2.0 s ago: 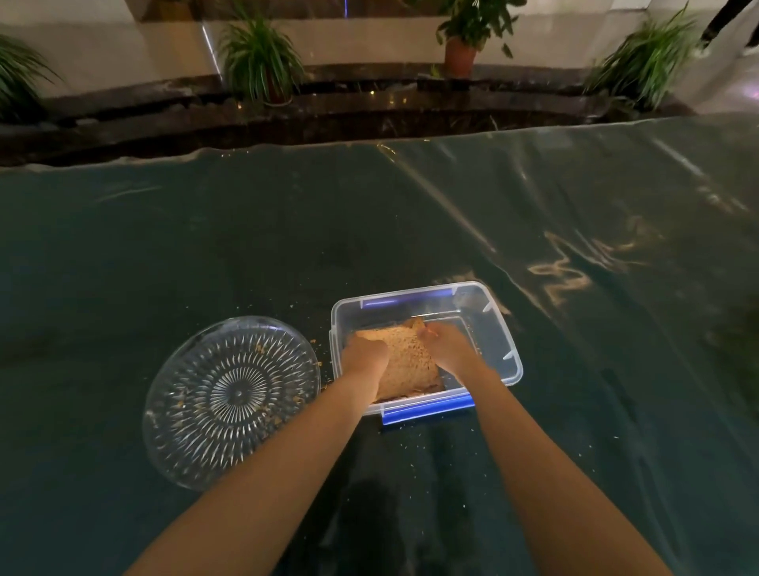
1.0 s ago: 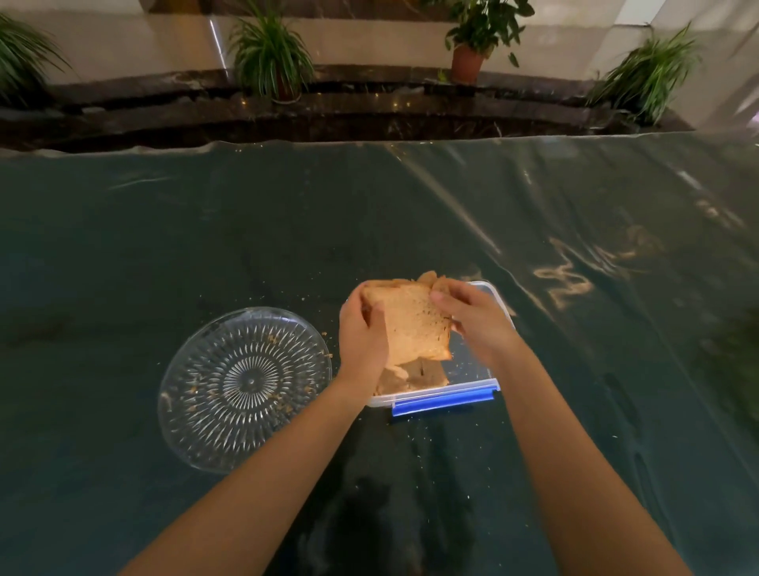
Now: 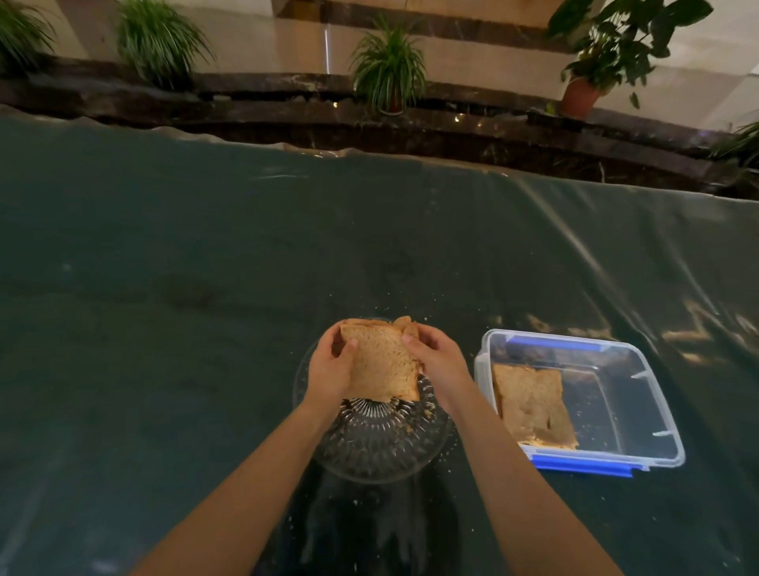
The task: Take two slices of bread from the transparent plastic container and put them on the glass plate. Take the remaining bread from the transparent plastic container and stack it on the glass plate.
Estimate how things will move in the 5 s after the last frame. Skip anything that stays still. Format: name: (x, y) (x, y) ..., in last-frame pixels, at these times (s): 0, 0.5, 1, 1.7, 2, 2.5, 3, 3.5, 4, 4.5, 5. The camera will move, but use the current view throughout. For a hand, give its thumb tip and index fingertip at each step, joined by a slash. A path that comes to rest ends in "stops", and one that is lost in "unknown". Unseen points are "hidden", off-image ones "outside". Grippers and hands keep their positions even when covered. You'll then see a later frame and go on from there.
two slices of brown bread: (379, 360) (375, 363) (372, 365) (359, 358) stops
two slices of brown bread: (533, 405) (533, 405) (533, 405) (533, 405) (533, 405) (533, 404) (552, 391) (556, 365) (404, 374) (377, 368) (376, 369)
left hand: (354, 341)/(350, 325) (342, 352)/(336, 331) (340, 345)/(337, 325) (499, 350)/(495, 338) (549, 375)/(542, 381) (513, 377)/(506, 377) (536, 364)/(524, 357) (529, 331)/(507, 318) (372, 358)/(381, 337) (350, 353)/(356, 332) (344, 362)/(351, 354)
right hand: (403, 338)/(407, 328) (394, 335)/(400, 332) (389, 343)/(410, 325) (525, 348)/(518, 349) (577, 367)/(564, 369) (554, 375)/(539, 382) (578, 365)/(562, 364) (595, 334)/(579, 327) (435, 338)/(430, 341) (404, 336)/(398, 347) (426, 348)/(412, 359)

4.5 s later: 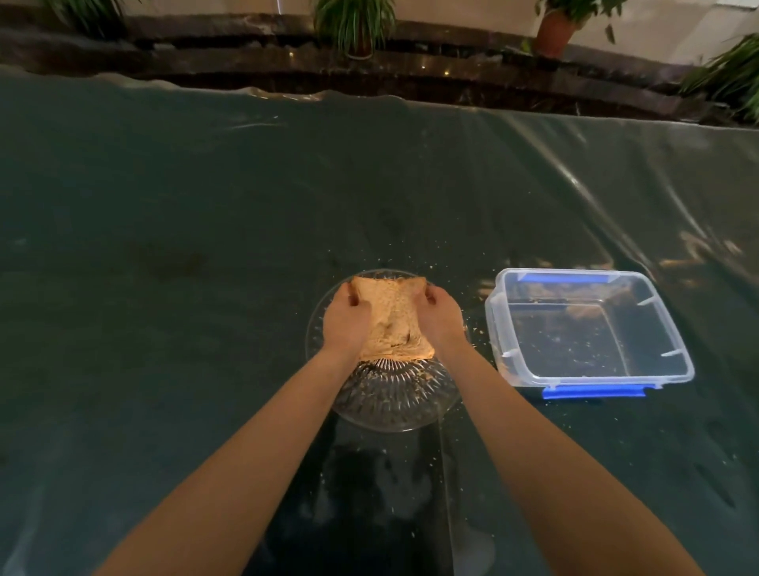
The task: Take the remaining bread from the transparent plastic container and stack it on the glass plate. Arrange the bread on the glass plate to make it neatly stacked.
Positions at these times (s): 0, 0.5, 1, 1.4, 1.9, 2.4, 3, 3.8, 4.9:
two slices of brown bread: (393, 318) (391, 320) (389, 320) (395, 313) (395, 308) (394, 333) (397, 331) (401, 340) (401, 356)
left hand: (364, 305)/(366, 284) (358, 315)/(362, 308) (367, 302)/(373, 303) (375, 305)/(357, 280) (374, 301)/(363, 291) (373, 322)/(361, 304) (375, 321)/(369, 312) (375, 334)/(363, 311) (376, 350)/(359, 324)
right hand: (417, 284)/(410, 297) (441, 293)/(425, 307) (406, 301)/(407, 321) (406, 298)/(407, 292) (407, 292)/(417, 283) (407, 315)/(415, 307) (411, 315)/(416, 310) (418, 329)/(418, 315) (424, 344)/(433, 326)

